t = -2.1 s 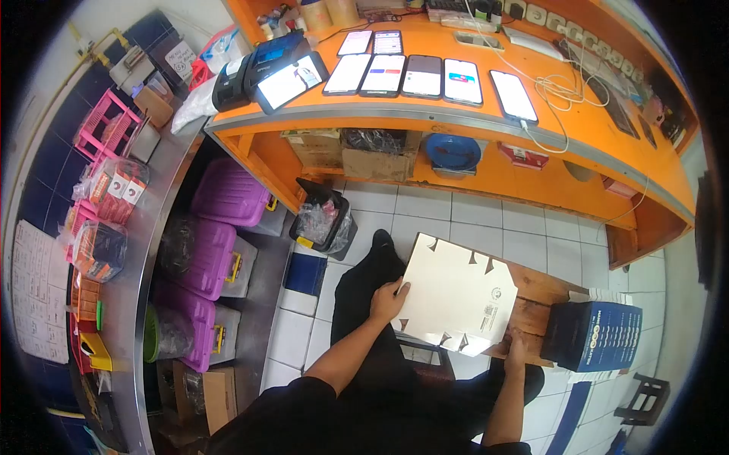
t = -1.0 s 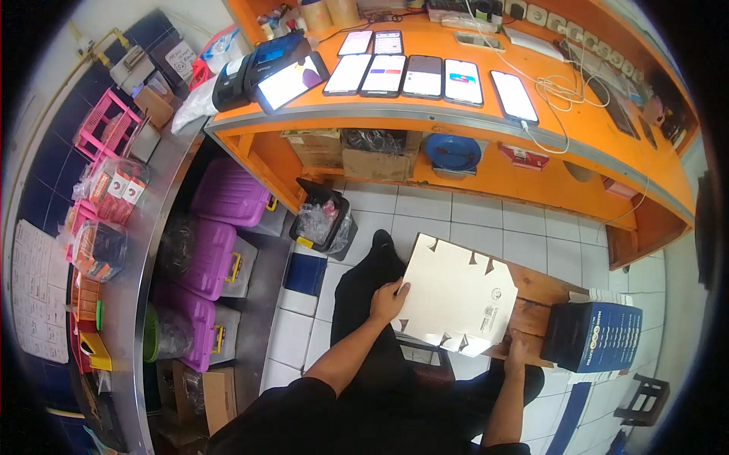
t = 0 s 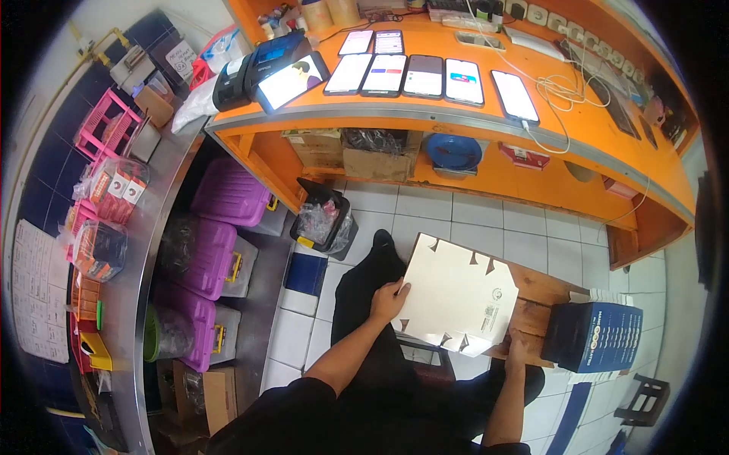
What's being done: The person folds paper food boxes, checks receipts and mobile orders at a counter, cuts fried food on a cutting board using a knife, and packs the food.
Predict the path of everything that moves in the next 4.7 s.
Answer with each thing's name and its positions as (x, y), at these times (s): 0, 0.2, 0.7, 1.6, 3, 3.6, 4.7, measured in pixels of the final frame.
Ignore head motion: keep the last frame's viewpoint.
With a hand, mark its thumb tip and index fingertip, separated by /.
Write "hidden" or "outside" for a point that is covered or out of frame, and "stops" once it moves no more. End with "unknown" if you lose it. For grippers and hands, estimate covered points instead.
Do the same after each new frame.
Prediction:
bunch of flat white and blue paper box blanks: (456, 295) (456, 295) (457, 295) (463, 298) (460, 319) (462, 300) (462, 289)
left hand: (408, 286)/(402, 278) (409, 286)/(402, 279) (409, 285)/(401, 278) (407, 286)/(403, 278) (404, 297)/(409, 290) (418, 290)/(409, 285) (421, 326)/(415, 306)
right hand: (513, 329)/(505, 330) (513, 329)/(506, 328) (513, 329)/(509, 326) (502, 318)/(506, 308) (503, 343)/(504, 334) (453, 342)/(482, 313) (442, 331)/(445, 320)

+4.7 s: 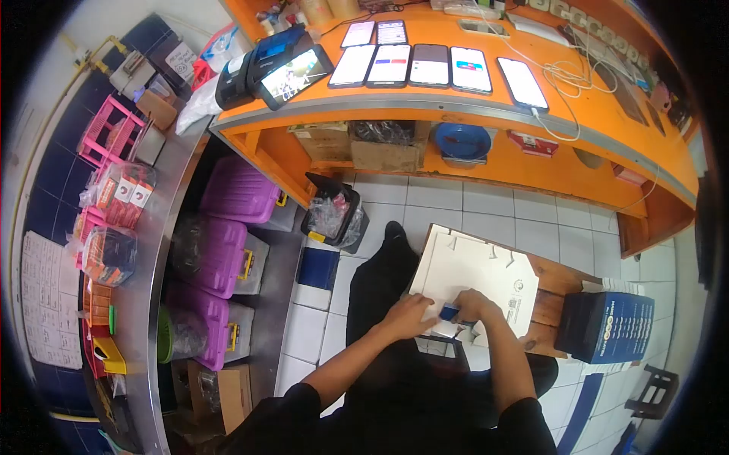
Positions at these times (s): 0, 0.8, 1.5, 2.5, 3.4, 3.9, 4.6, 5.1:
bunch of flat white and blue paper box blanks: (475, 281) (475, 281) (476, 281) (475, 284) (476, 288) (533, 289) (490, 324) (486, 301)
left hand: (435, 319)/(429, 299) (426, 322)/(427, 315) (426, 315)/(428, 304) (426, 317)/(423, 309) (430, 320)/(427, 310) (516, 321)/(512, 322) (426, 285)/(421, 266) (424, 283)/(422, 270)
right hand: (456, 323)/(459, 312) (456, 321)/(456, 310) (455, 322)/(457, 311) (483, 335)/(482, 332) (483, 333)/(486, 319) (464, 348)/(504, 330) (545, 349)/(545, 333) (520, 327)/(524, 316)

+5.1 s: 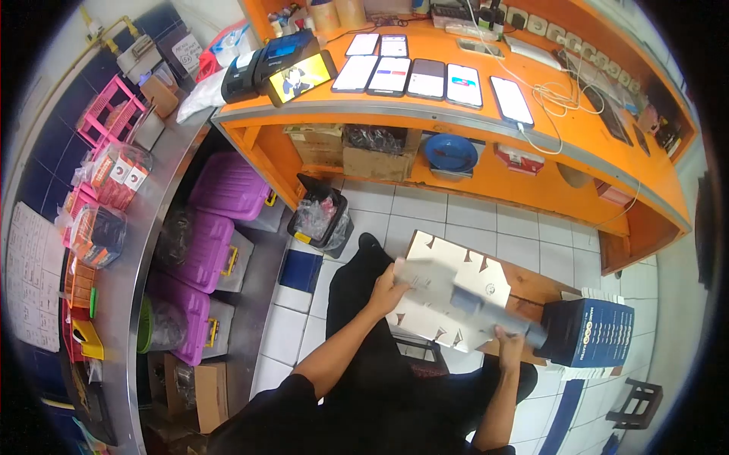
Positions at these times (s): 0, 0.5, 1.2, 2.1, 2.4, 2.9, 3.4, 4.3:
bunch of flat white and blue paper box blanks: (467, 303) (452, 295) (451, 294) stops
left hand: (408, 282)/(406, 271) (404, 278)/(402, 282) (406, 279)/(395, 264) (435, 316)/(436, 312) (437, 315)/(436, 308) (433, 318)/(432, 310) (431, 316)/(432, 311) (413, 269)/(404, 266)
right hand: (500, 329)/(504, 319) (438, 344)/(460, 315) (458, 327)/(459, 326) (458, 335)/(461, 324) (476, 366)/(491, 332) (484, 342)/(483, 336) (479, 341)/(482, 331) (486, 313)/(492, 308)

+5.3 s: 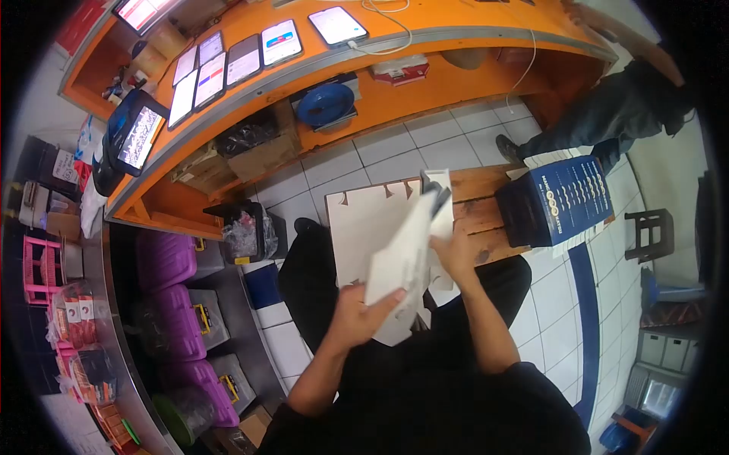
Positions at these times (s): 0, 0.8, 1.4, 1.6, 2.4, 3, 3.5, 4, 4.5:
bunch of flat white and blue paper box blanks: (408, 259) (382, 244) (391, 254) (385, 266) (391, 251) (485, 215) (466, 225) (432, 239) (438, 237)
bunch of flat white and blue paper box blanks: (367, 233) (367, 233) (367, 233) (369, 233) (382, 234) (390, 235) (385, 236) (376, 240) (373, 242)
left hand: (398, 290)/(397, 284) (366, 264)/(360, 265) (379, 269)/(361, 264) (335, 261)/(335, 250) (313, 266)/(350, 255) (363, 251)/(329, 251) (357, 251)/(331, 253) (353, 241)/(332, 255) (355, 247)/(356, 244)
right hand: (434, 236)/(452, 227) (431, 252)/(440, 231) (432, 262)/(441, 240) (477, 255)/(475, 241) (465, 256)/(458, 246) (536, 251)/(537, 240) (517, 250)/(514, 243) (473, 264)/(472, 256) (477, 263)/(470, 258)

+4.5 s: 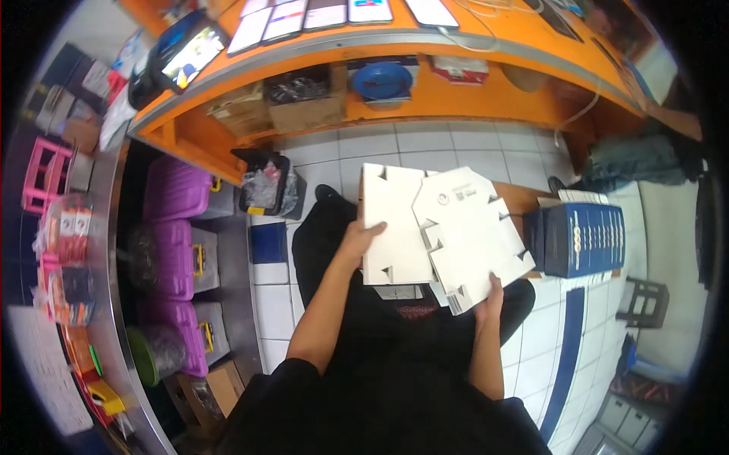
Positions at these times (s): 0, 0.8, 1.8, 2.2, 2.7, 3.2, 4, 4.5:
bunch of flat white and blue paper box blanks: (470, 237) (469, 226) (432, 214) (416, 209) stops
bunch of flat white and blue paper box blanks: (399, 225) (295, 206) (435, 241) (433, 241) (426, 256) (437, 217) (424, 231) (425, 229)
left hand: (385, 224)/(386, 222) (250, 230)/(254, 221) (374, 241)/(381, 234) (379, 236)/(380, 218) (378, 244)/(371, 223) (371, 229)/(367, 217) (376, 239)/(365, 233) (377, 281)/(380, 254)
right hand: (492, 274)/(487, 267) (449, 269)/(446, 267) (505, 249)/(492, 243) (493, 253)/(495, 243) (489, 264)/(487, 260) (490, 246)/(493, 231) (415, 275)/(414, 268) (414, 262)/(410, 254)

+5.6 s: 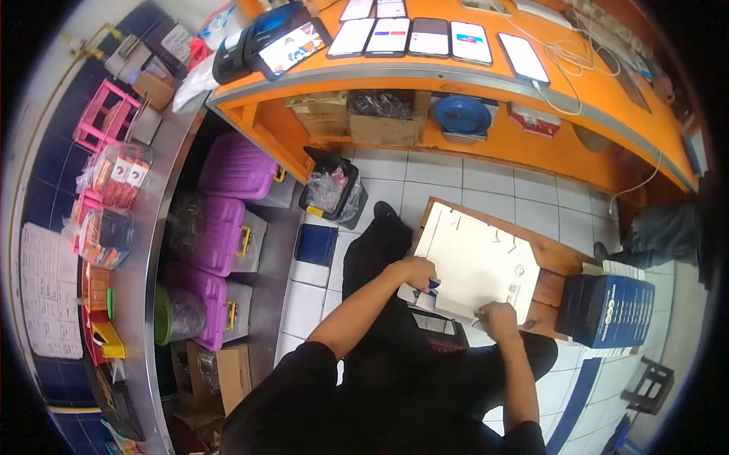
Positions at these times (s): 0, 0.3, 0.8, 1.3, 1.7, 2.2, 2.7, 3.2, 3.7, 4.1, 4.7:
bunch of flat white and blue paper box blanks: (476, 264) (474, 263) (519, 264) (525, 248) (486, 292) (476, 292) (467, 268) (466, 268) (468, 261) stops
left hand: (426, 291)/(427, 284) (424, 295)/(423, 288) (479, 292)/(480, 287) (462, 260)/(432, 223) (422, 249)/(412, 229) (420, 260)/(414, 245) (415, 250)/(415, 250) (412, 252)/(414, 254) (433, 268)/(428, 251) (441, 304)/(445, 289) (447, 288)/(446, 281)
right hand: (480, 312)/(484, 310) (479, 311)/(485, 303) (500, 344)/(526, 334) (551, 317)/(555, 308) (539, 312)/(540, 301) (511, 305)/(510, 301) (488, 300)/(519, 281) (477, 316)/(477, 302) (474, 298)/(481, 293) (476, 298)/(483, 288) (478, 318)/(487, 294)

